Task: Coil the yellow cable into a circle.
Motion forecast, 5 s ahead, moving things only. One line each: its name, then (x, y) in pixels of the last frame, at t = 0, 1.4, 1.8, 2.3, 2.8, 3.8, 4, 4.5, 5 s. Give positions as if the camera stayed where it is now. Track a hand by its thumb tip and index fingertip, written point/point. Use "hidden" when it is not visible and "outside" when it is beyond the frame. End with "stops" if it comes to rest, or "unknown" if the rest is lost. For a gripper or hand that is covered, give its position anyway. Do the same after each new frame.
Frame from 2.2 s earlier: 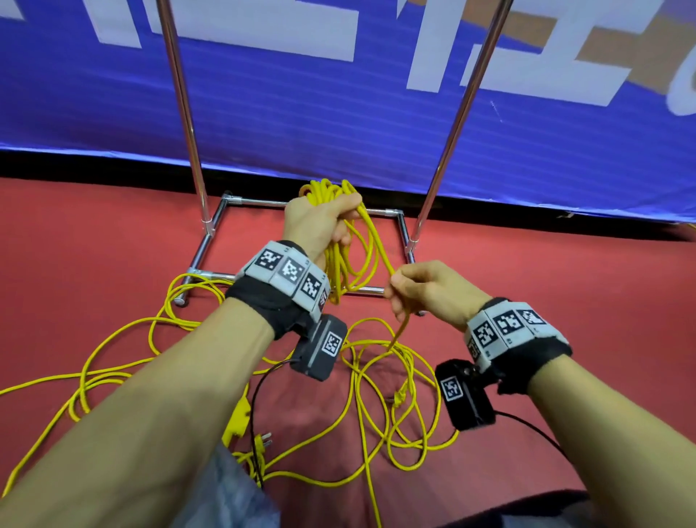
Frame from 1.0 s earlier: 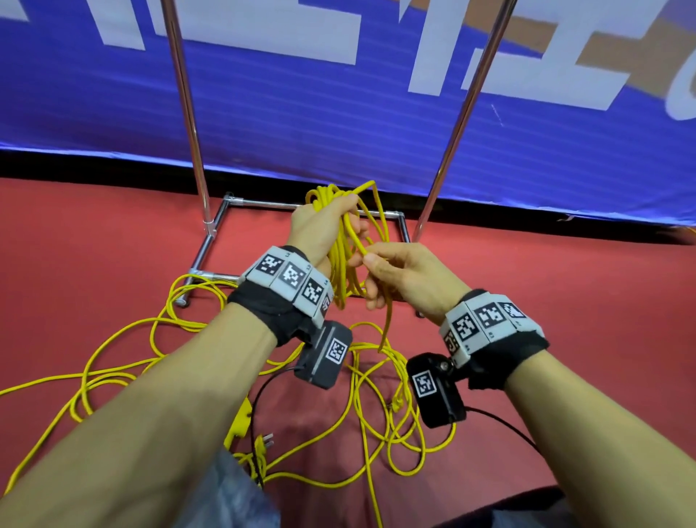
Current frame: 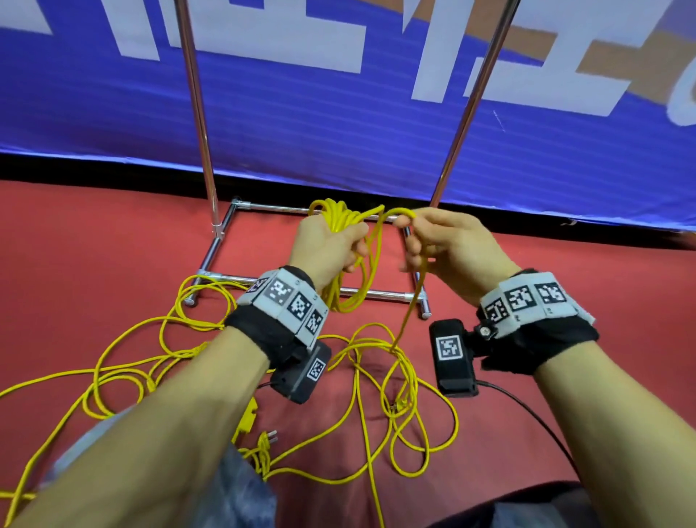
yellow power cable: (357, 261) (337, 249) (357, 279) (335, 254) (353, 266) (343, 264) (344, 263) (339, 253) (288, 239)
left hand: (362, 228)/(363, 241) (346, 201)/(350, 209) (380, 224)/(371, 239) (344, 204)/(353, 216) (366, 211)/(368, 225) (360, 213)/(359, 227) (354, 214)/(356, 229) (339, 198)/(339, 206) (285, 187)/(288, 195)
right hand: (410, 220)/(393, 227) (394, 263)/(394, 280) (368, 239)/(368, 264) (392, 271)/(397, 292) (377, 263)/(373, 287) (355, 280)/(353, 295) (354, 285)/(357, 296) (389, 327)/(386, 319) (423, 294)/(420, 296)

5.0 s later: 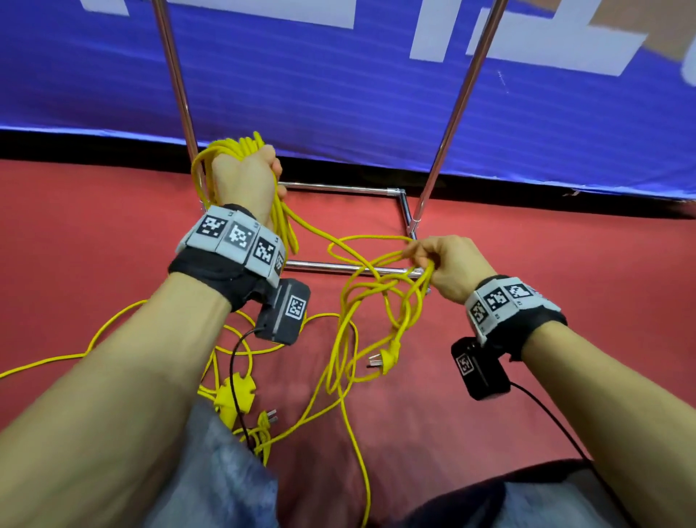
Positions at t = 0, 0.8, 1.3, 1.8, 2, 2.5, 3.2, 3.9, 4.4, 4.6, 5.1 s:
yellow power cable: (280, 213) (335, 205) (289, 222) (337, 252) (345, 246) (341, 253) (314, 248) (320, 254) (320, 259) (322, 245) (282, 256)
left hand: (274, 155)/(277, 164) (321, 131)/(318, 138) (305, 190)/(295, 195) (344, 239)/(336, 248) (349, 222)/(342, 223) (348, 214)/(338, 228) (325, 208)/(309, 217) (331, 213)/(318, 218) (330, 213)/(332, 219) (319, 219)/(319, 226) (260, 208)/(258, 219)
right hand: (425, 270)/(423, 272) (335, 335)/(350, 331) (397, 262)/(387, 262) (413, 220)/(424, 192) (406, 217)/(406, 165) (396, 244)/(387, 231) (409, 236)/(403, 226) (383, 239)/(374, 239) (334, 256)/(333, 252) (374, 218)/(366, 232) (453, 194)/(453, 187)

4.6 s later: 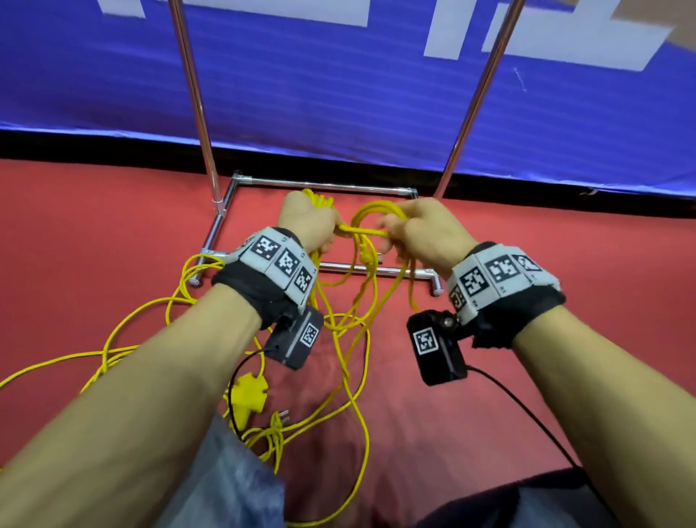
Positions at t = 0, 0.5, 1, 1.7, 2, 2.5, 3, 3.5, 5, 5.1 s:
yellow power cable: (337, 246) (297, 257) (299, 239) (310, 230) (335, 196) (314, 194) (281, 201) (346, 215) (338, 240) (332, 227)
left hand: (334, 220)/(334, 227) (275, 209)/(273, 219) (292, 188)/(289, 194) (319, 178)/(318, 180) (332, 148)/(332, 156) (307, 133)/(303, 140) (282, 135)/(274, 147) (356, 189)/(358, 197) (353, 194)/(352, 195) (336, 180)/(336, 180)
right hand: (390, 219)/(383, 233) (472, 194)/(472, 187) (459, 291)/(471, 282) (460, 282)/(466, 288) (376, 295)/(364, 267) (327, 275)/(336, 295) (389, 238)/(422, 267) (375, 200)/(369, 209) (364, 230)/(365, 261) (370, 251)/(369, 277)

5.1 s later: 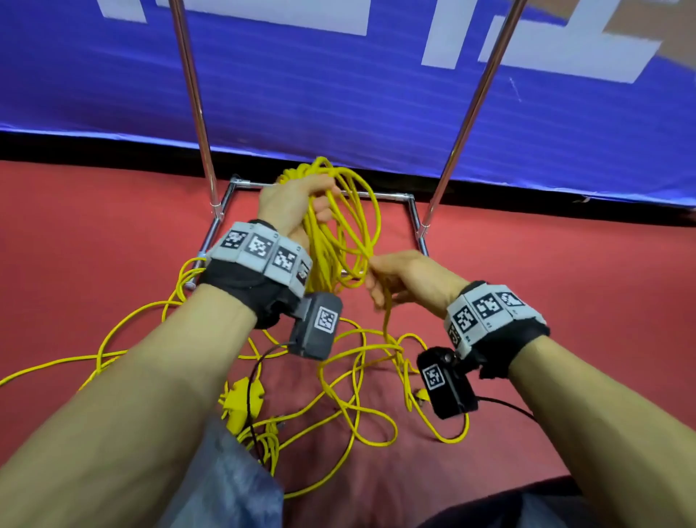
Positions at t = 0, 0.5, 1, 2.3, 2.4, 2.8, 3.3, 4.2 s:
yellow power cable: (331, 233) (340, 248) (320, 231) (343, 247) (350, 256) (357, 262) (325, 236) (330, 235)
left hand: (335, 187)/(335, 186) (367, 205)/(360, 211) (344, 179)/(345, 191) (356, 211)/(348, 232) (372, 218)/(371, 234) (390, 221)/(369, 249) (344, 173)/(347, 199) (342, 171)/(351, 186)
right hand: (368, 257)/(367, 283) (364, 210)/(360, 243) (362, 254)/(360, 282) (385, 223)/(391, 247) (387, 218)/(384, 237) (369, 243)/(362, 258) (399, 283)/(389, 286) (384, 274)/(394, 298)

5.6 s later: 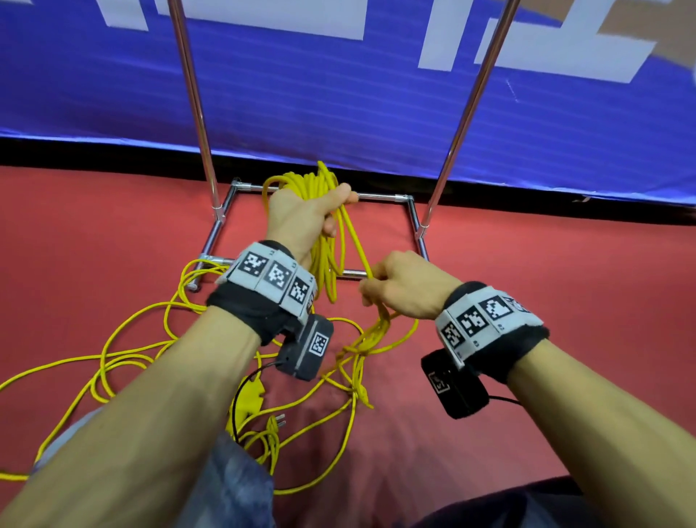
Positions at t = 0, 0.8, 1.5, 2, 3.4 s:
yellow power cable: (326, 240) (340, 248) (316, 237) (310, 235) (263, 234)
left hand: (349, 183)/(352, 200) (372, 206)/(371, 222) (313, 192)/(312, 197) (305, 181)/(303, 189) (259, 189)/(257, 192)
right hand: (359, 282)/(365, 303) (362, 256)/(367, 281) (404, 253)/(406, 267) (418, 258)/(424, 264) (420, 246)/(420, 239)

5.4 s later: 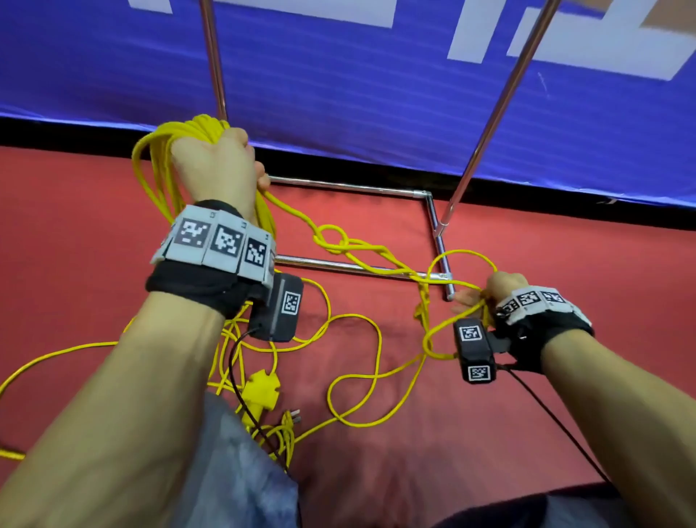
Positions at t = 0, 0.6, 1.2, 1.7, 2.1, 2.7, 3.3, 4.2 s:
yellow power cable: (257, 207) (323, 207) (297, 212) (306, 214) (299, 216) (302, 215) (312, 215) (389, 243)
left hand: (249, 138)/(236, 146) (324, 139)/(317, 145) (293, 153)/(290, 159) (297, 151)/(294, 155) (295, 158)/(292, 161) (292, 149)/(289, 150) (317, 156)/(311, 160) (406, 230)/(383, 239)
right hand: (488, 282)/(487, 286) (336, 273)/(348, 251) (439, 246)/(421, 246) (415, 249)/(429, 254) (465, 252)/(444, 224) (431, 305)/(441, 285) (449, 264)/(444, 253) (426, 227)/(420, 187)

